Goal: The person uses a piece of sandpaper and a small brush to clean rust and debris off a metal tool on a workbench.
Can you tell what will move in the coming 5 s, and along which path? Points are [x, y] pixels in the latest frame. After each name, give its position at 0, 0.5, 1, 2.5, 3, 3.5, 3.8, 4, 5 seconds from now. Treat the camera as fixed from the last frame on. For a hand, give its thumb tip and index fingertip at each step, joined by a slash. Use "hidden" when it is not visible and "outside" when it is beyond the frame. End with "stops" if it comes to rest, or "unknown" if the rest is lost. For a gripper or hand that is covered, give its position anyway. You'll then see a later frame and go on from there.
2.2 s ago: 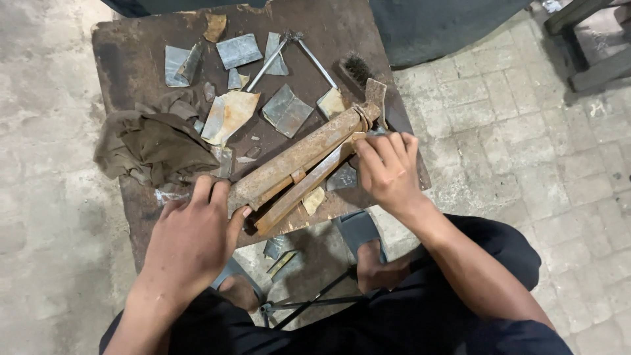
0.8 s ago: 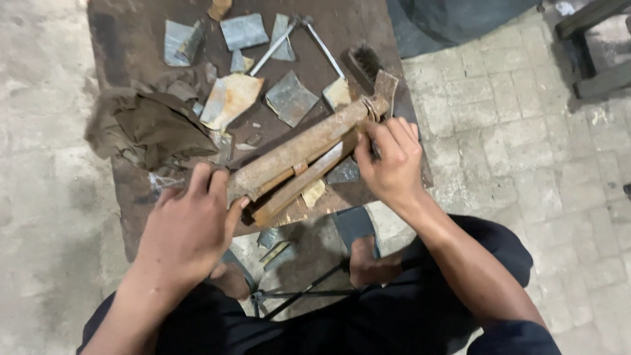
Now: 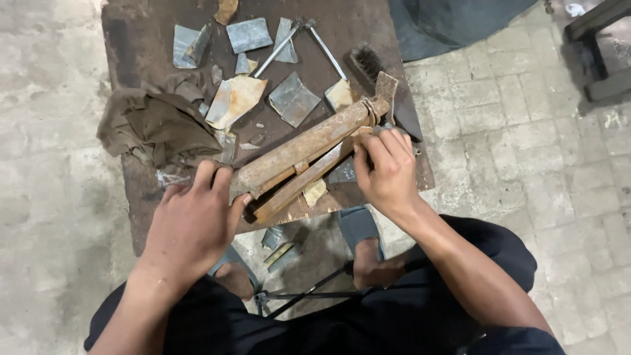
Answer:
small brown piece of sandpaper: [362, 132] [362, 134] [363, 132] [349, 153] [363, 141] [335, 161] [336, 157] [352, 141] [350, 144]
right hand: [361, 142]/[358, 141] [358, 141]/[354, 144] [363, 136]/[364, 135] [352, 155]/[357, 173] [365, 142]/[361, 148] [335, 167]/[337, 172] [342, 160]/[343, 168] [354, 144]/[353, 149] [362, 144]/[351, 148]

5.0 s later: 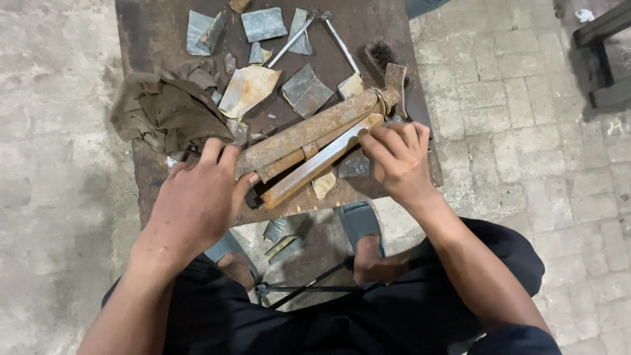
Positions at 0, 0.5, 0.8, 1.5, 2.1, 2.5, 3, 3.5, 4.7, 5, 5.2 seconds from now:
small brown piece of sandpaper: [362, 133] [349, 146] [345, 148] [342, 150] [356, 140] [347, 148] [357, 134] [354, 141] [363, 135] [356, 141] [360, 135]
right hand: [374, 134]/[363, 138] [374, 150]/[348, 151] [371, 148]/[347, 148] [365, 157]/[343, 157] [369, 140]/[354, 140] [369, 152]/[346, 150] [373, 138]/[354, 140] [364, 148]/[355, 147] [368, 141]/[363, 143] [363, 150]/[356, 151] [370, 144]/[361, 144]

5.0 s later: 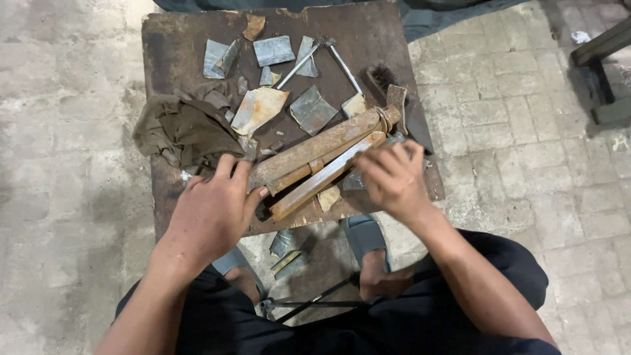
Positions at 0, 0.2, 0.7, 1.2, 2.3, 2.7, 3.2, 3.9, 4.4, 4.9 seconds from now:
rusty metal jack: [323, 157] [324, 157] [323, 156] [324, 156] [328, 155] [327, 155] [326, 156] [324, 155] [319, 155] [312, 147]
small brown piece of sandpaper: [359, 156] [362, 150] [355, 158] [401, 126] [379, 138] [372, 141] [378, 135] [367, 138] [338, 152] [294, 179]
left hand: [261, 192]/[248, 173] [261, 193]/[248, 174] [261, 192]/[247, 173] [262, 194]/[248, 174] [269, 192]/[250, 176] [268, 192]/[248, 181] [268, 190]/[247, 177] [266, 191]/[246, 178] [276, 201]/[252, 157] [266, 190]/[246, 145]
right hand: [366, 164]/[359, 165] [372, 158]/[363, 158] [365, 166]/[358, 165] [407, 131]/[402, 129] [392, 144]/[379, 142] [385, 150]/[371, 146] [402, 138]/[380, 141] [376, 143]/[366, 142] [334, 158]/[331, 151] [292, 194]/[285, 181]

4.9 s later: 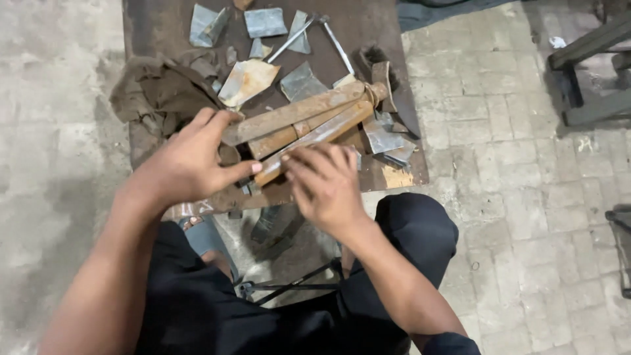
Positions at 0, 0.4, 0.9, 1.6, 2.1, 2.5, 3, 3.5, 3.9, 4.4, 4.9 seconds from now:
small brown piece of sandpaper: [290, 158] [275, 168] [275, 166] [263, 172] [292, 152] [306, 145] [273, 163] [298, 144] [293, 150] [277, 160] [300, 145]
left hand: [262, 167]/[241, 120] [260, 166]/[241, 118] [257, 163]/[236, 118] [240, 148]/[233, 119] [242, 150]/[235, 121] [244, 149]/[236, 119] [244, 151]/[233, 127] [244, 152]/[233, 126] [247, 152]/[235, 128] stops
right hand: [287, 173]/[281, 160] [270, 192]/[266, 178] [269, 186]/[268, 171] [257, 200]/[256, 184] [287, 174]/[288, 158] [295, 170]/[299, 148] [260, 204]/[266, 169] [290, 171]/[305, 138] [284, 175]/[293, 146] [270, 184]/[287, 146] [293, 168]/[314, 133]

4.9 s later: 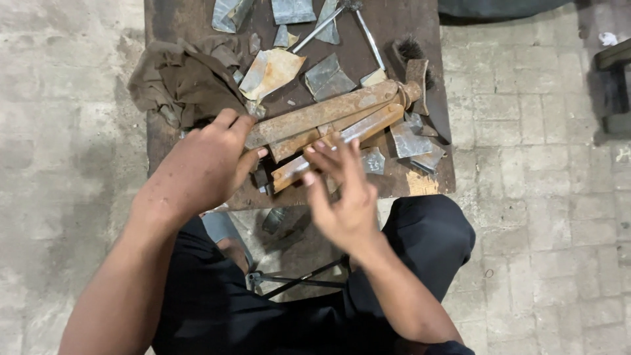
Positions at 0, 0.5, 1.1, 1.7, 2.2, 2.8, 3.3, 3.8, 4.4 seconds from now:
small brown piece of sandpaper: [319, 144] [294, 156] [295, 156] [339, 133] [343, 132] [340, 132] [340, 135] [353, 131] [329, 145]
left hand: [262, 152]/[253, 122] [263, 150]/[252, 123] [262, 152]/[250, 129] [260, 153]/[253, 123] [262, 156]/[255, 133] [262, 156]/[253, 133] [260, 156]/[254, 129] [264, 157]/[250, 143] [260, 158]/[254, 126]
right hand: [311, 169]/[336, 133] [276, 200]/[278, 170] [289, 185]/[280, 174] [327, 157]/[332, 138] [340, 157]/[339, 141] [340, 167]/[330, 149] [348, 168]/[330, 152] [354, 164]/[347, 136] [331, 179]/[317, 148]

